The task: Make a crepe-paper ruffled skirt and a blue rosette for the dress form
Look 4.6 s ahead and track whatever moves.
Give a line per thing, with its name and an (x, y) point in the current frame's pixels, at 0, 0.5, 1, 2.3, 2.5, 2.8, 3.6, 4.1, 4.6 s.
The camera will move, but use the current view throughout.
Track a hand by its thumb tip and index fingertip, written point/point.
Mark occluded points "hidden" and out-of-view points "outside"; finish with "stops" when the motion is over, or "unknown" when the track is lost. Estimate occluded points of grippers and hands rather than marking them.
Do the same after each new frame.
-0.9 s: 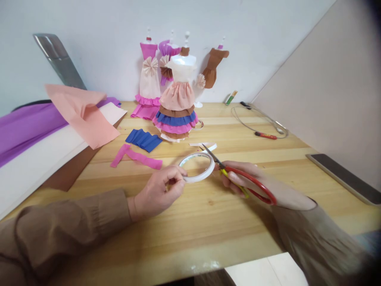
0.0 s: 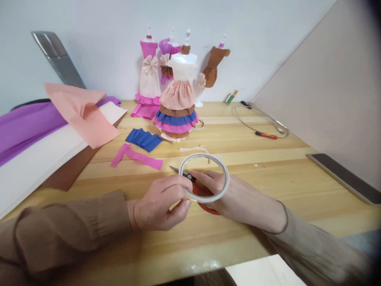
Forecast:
white tape roll: (204, 177) (199, 172) (196, 166) (199, 169) (199, 177) (198, 179) (221, 132) (215, 145) (215, 145)
left hand: (186, 199)/(187, 208) (183, 195)/(184, 201) (182, 184)/(179, 193) (187, 176)/(169, 172) (188, 197)/(180, 190) (183, 205)/(177, 198) (176, 168)/(177, 172) (138, 136)/(132, 136) (138, 133)/(141, 134)
right hand: (199, 193)/(186, 181) (190, 169)/(187, 171) (199, 153)/(191, 145) (196, 159)/(193, 164) (195, 164)/(188, 161) (197, 166)/(188, 166) (223, 141)/(225, 142) (231, 145)/(227, 142) (177, 158)/(173, 141)

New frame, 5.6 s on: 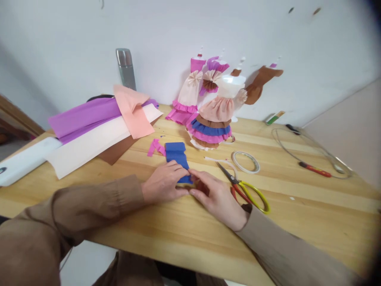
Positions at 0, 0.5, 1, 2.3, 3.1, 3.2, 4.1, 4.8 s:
blue crepe paper strip: (178, 161) (183, 164) (185, 168) (188, 173) (189, 179) (189, 179) (186, 187) (187, 171)
left hand: (191, 189)/(191, 179) (189, 182)/(186, 186) (186, 179)/(187, 181) (190, 183)/(193, 172) (190, 179)/(194, 166) (190, 179)/(192, 164) (187, 177)/(192, 175) (193, 187)/(192, 182)
right hand: (193, 188)/(186, 171) (196, 183)/(197, 189) (197, 178)/(197, 179) (199, 178)/(199, 175) (194, 181)/(192, 176) (192, 182)/(190, 176) (199, 199)/(191, 198) (196, 187)/(197, 194)

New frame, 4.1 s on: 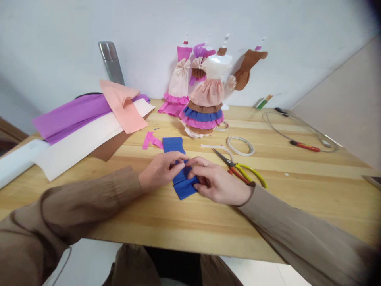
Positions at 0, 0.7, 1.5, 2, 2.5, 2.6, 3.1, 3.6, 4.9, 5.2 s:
blue crepe paper strip: (183, 175) (182, 159) (190, 160) (185, 163) (185, 179) (185, 181) (184, 180) (187, 168) (186, 157) (184, 156)
left hand: (183, 165)/(188, 162) (189, 172)/(188, 169) (192, 170)/(187, 172) (180, 167)/(178, 162) (172, 148)/(173, 148) (175, 152)/(176, 143) (170, 144)/(167, 145) (183, 161)/(184, 146) (176, 147)/(176, 131) (187, 167)/(186, 164)
right hand: (197, 185)/(189, 184) (192, 172)/(194, 180) (199, 162)/(202, 169) (199, 175)/(197, 177) (200, 196)/(199, 206) (199, 199)/(199, 209) (197, 196)/(198, 198) (209, 168)/(198, 161) (200, 157)/(199, 155) (201, 157)/(203, 160)

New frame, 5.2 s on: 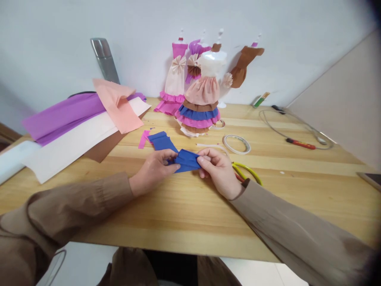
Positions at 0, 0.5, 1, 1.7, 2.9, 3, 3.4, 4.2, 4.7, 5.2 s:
left hand: (182, 167)/(181, 164) (175, 155)/(175, 144) (189, 162)/(182, 149) (186, 160)/(176, 165) (188, 161)/(181, 172) (185, 158)/(180, 170) (185, 158)/(181, 171) (186, 165)/(185, 178) (191, 171)/(186, 173) (186, 161)/(184, 171)
right hand: (196, 157)/(198, 160) (197, 156)/(201, 157) (197, 156)/(197, 161) (194, 159)/(198, 164) (196, 159)/(193, 166) (196, 163)/(191, 156) (192, 166)/(193, 154) (193, 161)/(197, 165) (194, 161)/(197, 163) (197, 160)/(198, 158)

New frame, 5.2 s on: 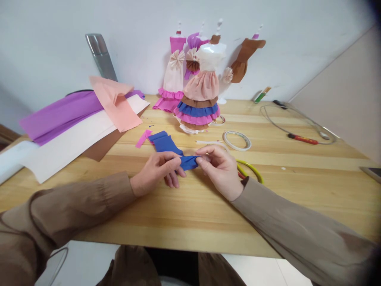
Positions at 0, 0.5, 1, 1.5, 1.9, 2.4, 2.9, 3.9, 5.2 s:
blue crepe paper strip: (177, 154) (178, 157) (177, 155) (177, 153) (184, 152) (180, 130) (183, 130) stops
left hand: (184, 158)/(183, 168) (188, 164)/(187, 157) (186, 161)/(180, 171) (185, 160)/(183, 161) (184, 143)/(184, 141) (181, 109)/(183, 114) (181, 103)/(182, 109) (178, 103)/(177, 110) (180, 107)/(178, 110)
right hand: (196, 158)/(197, 155) (198, 157)/(197, 156) (195, 159)/(195, 150) (192, 159)/(193, 158) (197, 141)/(200, 145) (197, 110)/(201, 113) (202, 102)/(206, 107) (201, 103)/(202, 110) (201, 103)/(200, 108)

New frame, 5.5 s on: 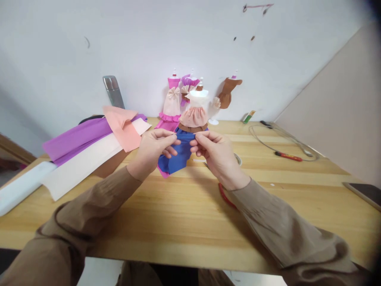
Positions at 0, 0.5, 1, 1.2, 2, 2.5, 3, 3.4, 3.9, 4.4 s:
blue crepe paper strip: (179, 154) (181, 149) stops
right hand: (193, 134)/(195, 138) (194, 135)/(196, 138) (194, 136)/(195, 139) (194, 137)/(195, 139) (194, 139)/(197, 135) (194, 140)/(193, 139) (192, 141)/(192, 140) (189, 144)/(193, 136) (187, 146)/(191, 140) (190, 143)/(193, 141)

